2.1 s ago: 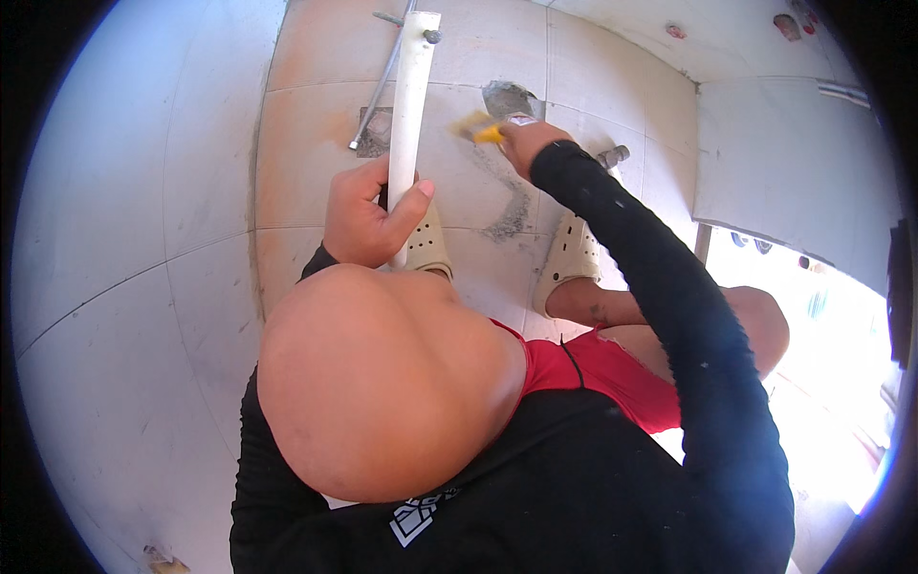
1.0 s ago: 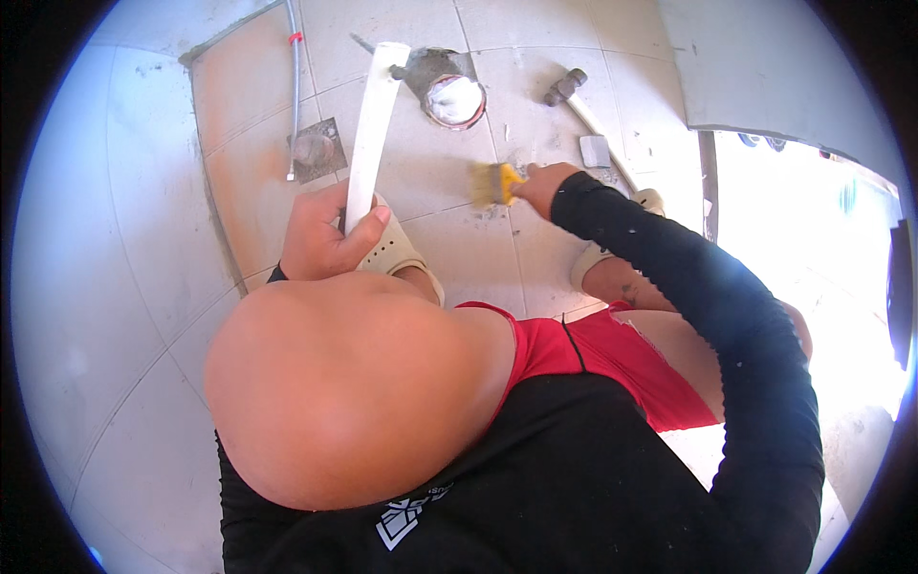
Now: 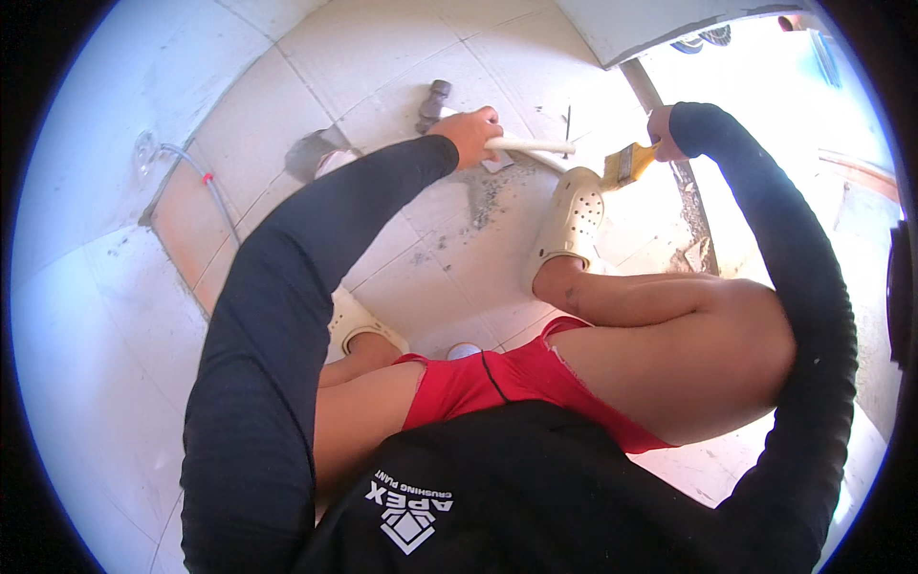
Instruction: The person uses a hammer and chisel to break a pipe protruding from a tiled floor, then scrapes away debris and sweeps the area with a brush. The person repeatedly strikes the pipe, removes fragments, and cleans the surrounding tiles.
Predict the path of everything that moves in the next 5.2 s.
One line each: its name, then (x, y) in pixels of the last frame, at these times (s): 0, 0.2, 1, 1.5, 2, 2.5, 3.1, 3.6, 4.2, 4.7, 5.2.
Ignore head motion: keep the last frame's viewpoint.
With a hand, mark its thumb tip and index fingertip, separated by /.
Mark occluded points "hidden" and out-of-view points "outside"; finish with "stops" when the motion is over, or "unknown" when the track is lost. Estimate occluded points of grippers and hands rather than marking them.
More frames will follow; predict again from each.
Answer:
chisel with white pipe handle: (514, 143) (514, 132) (305, 95) (293, 93) (284, 120) (298, 109) (305, 110) (304, 111) (297, 115) (310, 108) (305, 115)
yellow paintbrush: (631, 162) (636, 167) (435, 261) (479, 167) (536, 146) (431, 177) (478, 95) (542, 62) (572, 97) (441, 151) (505, 112)
ball-peen hammer with white handle: (505, 142) (505, 142) (505, 142) (505, 142) (505, 142) (505, 142) (429, 39) (401, 32) stops
small white tile piece: (496, 161) (496, 161) (496, 161) (496, 161) (496, 161) (496, 161) (496, 161) (498, 38) outside stops
left hand: (494, 157)/(492, 138) (496, 142)/(495, 125) (294, 113)/(296, 100) (279, 115)/(281, 102) (272, 140)/(274, 126) (284, 131)/(287, 116) (290, 131)/(292, 117) (288, 131)/(291, 118) (279, 138)/(287, 125) (292, 130)/(298, 116) (286, 134)/(295, 121)
right hand: (665, 153)/(677, 150) (674, 164)/(679, 158) (468, 256)/(463, 251) (506, 168)/(508, 151) (565, 151)/(568, 142) (462, 170)/(458, 156) (496, 99)/(503, 91) (552, 74)/(565, 74) (588, 106)/(595, 102) (484, 150)/(484, 137) (536, 123)/(540, 111)

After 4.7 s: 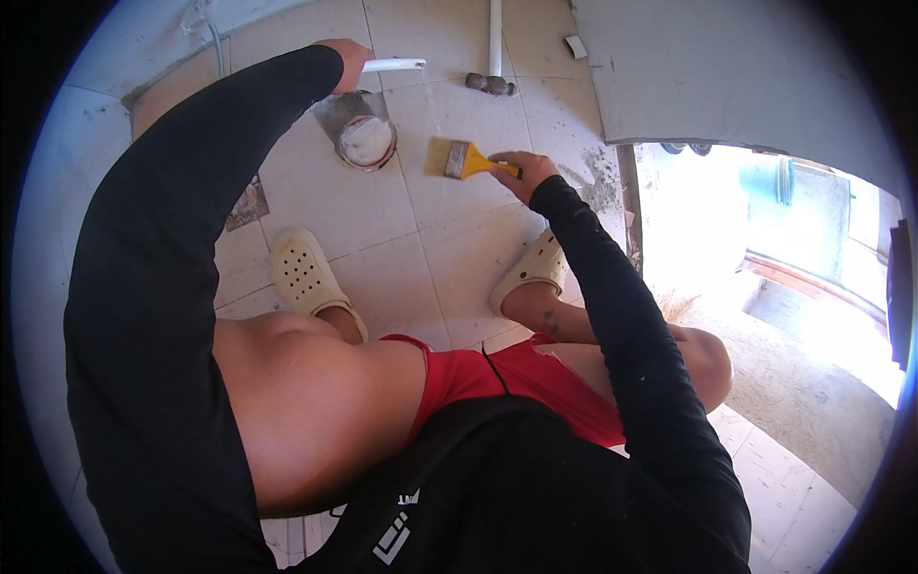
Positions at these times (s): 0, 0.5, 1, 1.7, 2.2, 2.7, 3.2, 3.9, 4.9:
chisel with white pipe handle: (376, 65) (365, 68) (365, 70) (370, 70) (368, 69) (357, 75) (365, 56) (326, 38) (309, 54)
yellow paintbrush: (466, 159) (533, 149) (524, 201) (438, 279) (529, 194) (470, 216) (359, 179) (378, 71) (408, 86)
left hand: (349, 75)/(357, 66) (339, 76)/(349, 70) (338, 78)/(350, 70) (337, 79)/(351, 70) (338, 86)/(337, 78) (335, 90)/(334, 83) (328, 74)/(329, 69) (306, 61)/(308, 54) (292, 76)/(294, 71)
right hand: (507, 173)/(506, 162) (557, 168)/(560, 159) (551, 210)/(549, 200) (474, 263)/(467, 253) (564, 191)/(559, 186) (506, 216)/(505, 209) (394, 183)/(395, 170) (409, 73)/(414, 68) (437, 91)/(431, 86)

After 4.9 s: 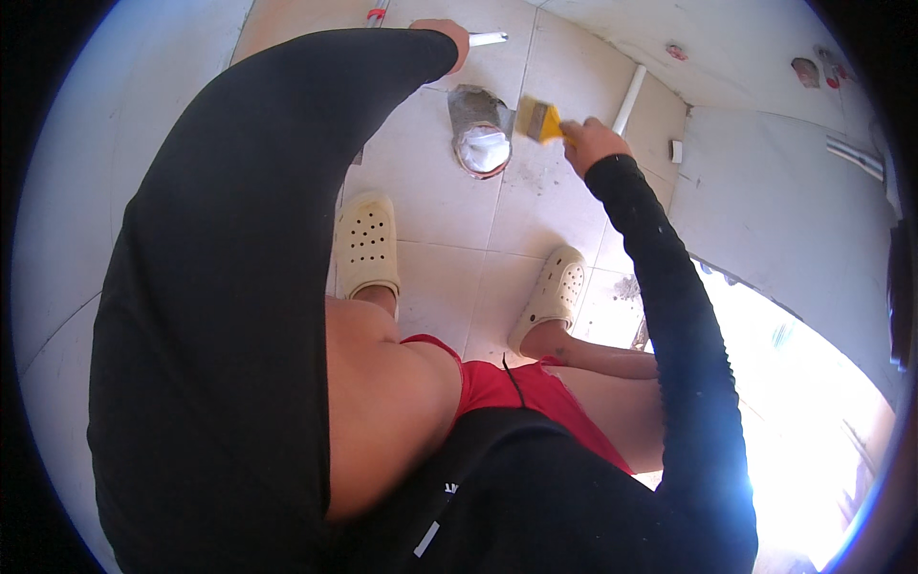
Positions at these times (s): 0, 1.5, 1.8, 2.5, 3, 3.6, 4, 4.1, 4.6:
chisel with white pipe handle: (475, 39) (487, 43) (502, 49) (505, 50) (481, 48) (496, 52) (498, 53) (508, 57) (484, 53)
yellow paintbrush: (545, 122) (559, 185) (531, 187) (559, 139) (649, 248) (623, 253) (558, 201) (557, 220) (617, 230)
left hand: (450, 50)/(450, 44) (458, 49)/(456, 46) (468, 55)/(466, 54) (476, 53)/(478, 48) (454, 52)/(456, 45) (469, 54)/(471, 48) (472, 54)/(476, 49) (479, 56)/(483, 51) (462, 57)/(464, 52)
right hand: (569, 142)/(563, 133) (584, 200)/(584, 186) (558, 209)/(559, 194) (578, 167)/(583, 155) (655, 254)/(659, 249) (636, 270)/(639, 263) (592, 229)/(590, 215) (588, 243)/(587, 229) (639, 265)/(641, 257)

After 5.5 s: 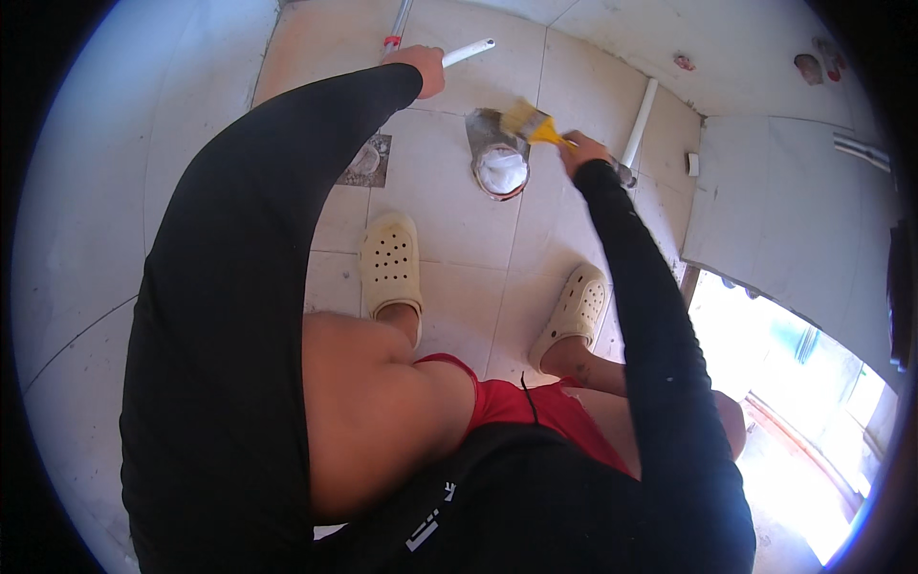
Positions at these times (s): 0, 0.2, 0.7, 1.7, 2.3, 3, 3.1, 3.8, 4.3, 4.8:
chisel with white pipe handle: (453, 57) (441, 66) (460, 106) (465, 124) (483, 124) (468, 117) (470, 120) (463, 125) stops
yellow paintbrush: (536, 128) (625, 224) (651, 320) stops
ball-peen hammer with white handle: (635, 138) (635, 138) (635, 138) (657, 154) (609, 155) (589, 169) (590, 167) (583, 153) (540, 127) (541, 121)
left hand: (438, 72)/(431, 63) (432, 81)/(420, 73) (461, 117)/(441, 108) (457, 137)/(443, 131) (473, 133)/(464, 123) (464, 128)/(448, 124) (466, 131)/(450, 127) (460, 137)/(444, 135) stops
right hand: (556, 143)/(563, 139) (652, 223)/(657, 221) (680, 218)/(679, 215) (647, 164)/(645, 152) (598, 150)/(598, 175) (577, 157)/(575, 188) (581, 156)/(579, 187) (571, 145)/(576, 171) (524, 117)/(541, 127) (521, 116)/(541, 126)

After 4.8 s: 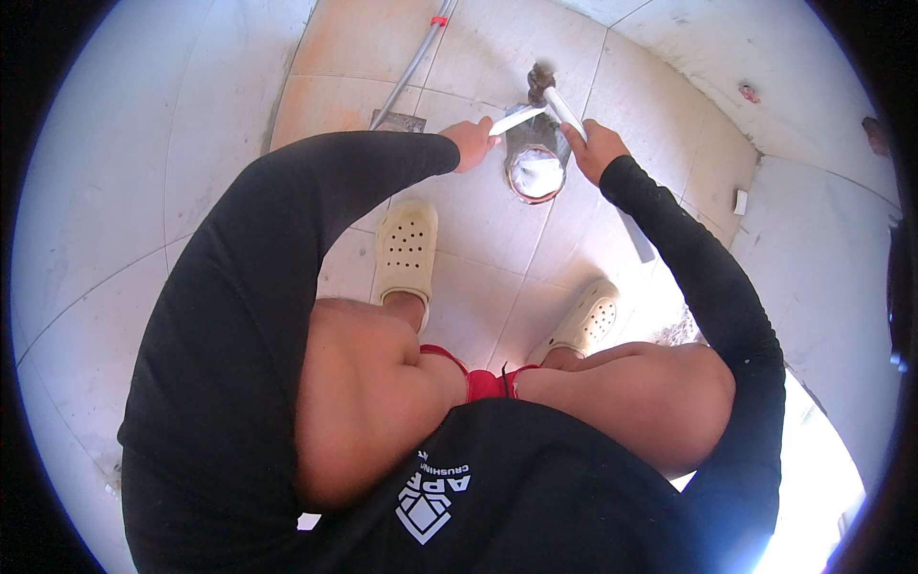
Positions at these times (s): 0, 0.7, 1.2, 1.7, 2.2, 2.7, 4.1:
chisel with white pipe handle: (502, 125) (506, 123) (512, 133) (517, 136) (516, 135) (516, 135) (521, 127)
ball-peen hammer with white handle: (581, 135) (618, 138) (603, 159) (568, 123) (563, 132) (584, 155) (573, 134)
left hand: (496, 138)/(483, 133) (501, 138)/(487, 134) (509, 150)/(495, 152) (515, 154)/(501, 156) (514, 154)/(500, 156) (511, 159)/(500, 145) (513, 145)/(497, 142)
right hand: (563, 125)/(584, 137) (601, 127)/(624, 148) (591, 142)/(603, 174) (552, 121)/(578, 134) (548, 122)/(572, 138) (573, 142)/(590, 165) (564, 126)/(580, 146)

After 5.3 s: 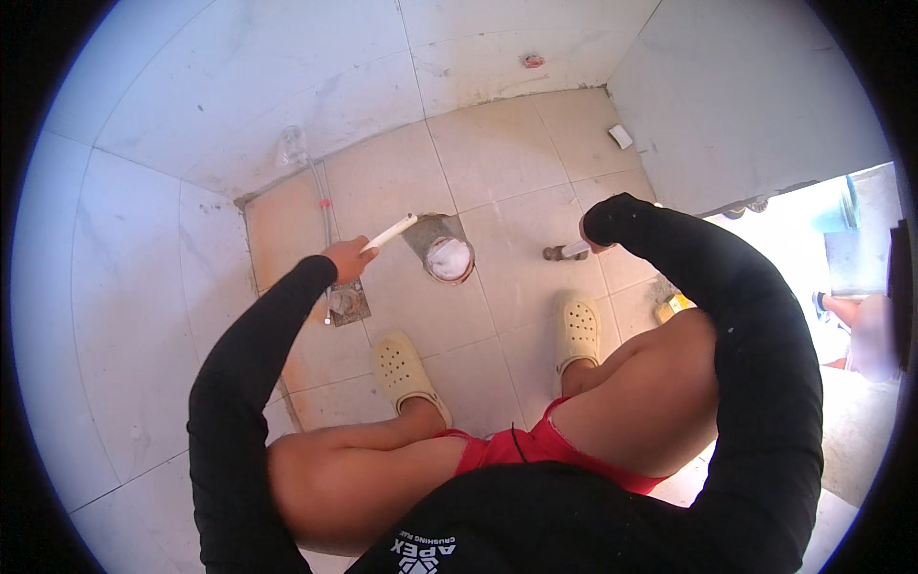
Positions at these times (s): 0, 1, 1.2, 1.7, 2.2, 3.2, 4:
chisel with white pipe handle: (382, 238) (399, 246) (398, 249) (404, 241) (411, 249) (413, 235) (414, 235)
ball-peen hammer with white handle: (588, 245) (584, 227) (587, 227) (502, 189) (446, 245) (477, 222) (469, 235)
left hand: (375, 252)/(363, 251) (396, 260)/(383, 261) (396, 261)/(383, 263) (402, 253)/(390, 256) (410, 259)/(398, 261) (408, 247)/(397, 248) (409, 248)/(398, 248)
right hand: (605, 244)/(612, 236) (589, 238)/(602, 226) (589, 238)/(601, 227) (491, 193)/(507, 191) (441, 246)/(456, 244) (471, 225)/(487, 229) (461, 233)/(477, 239)

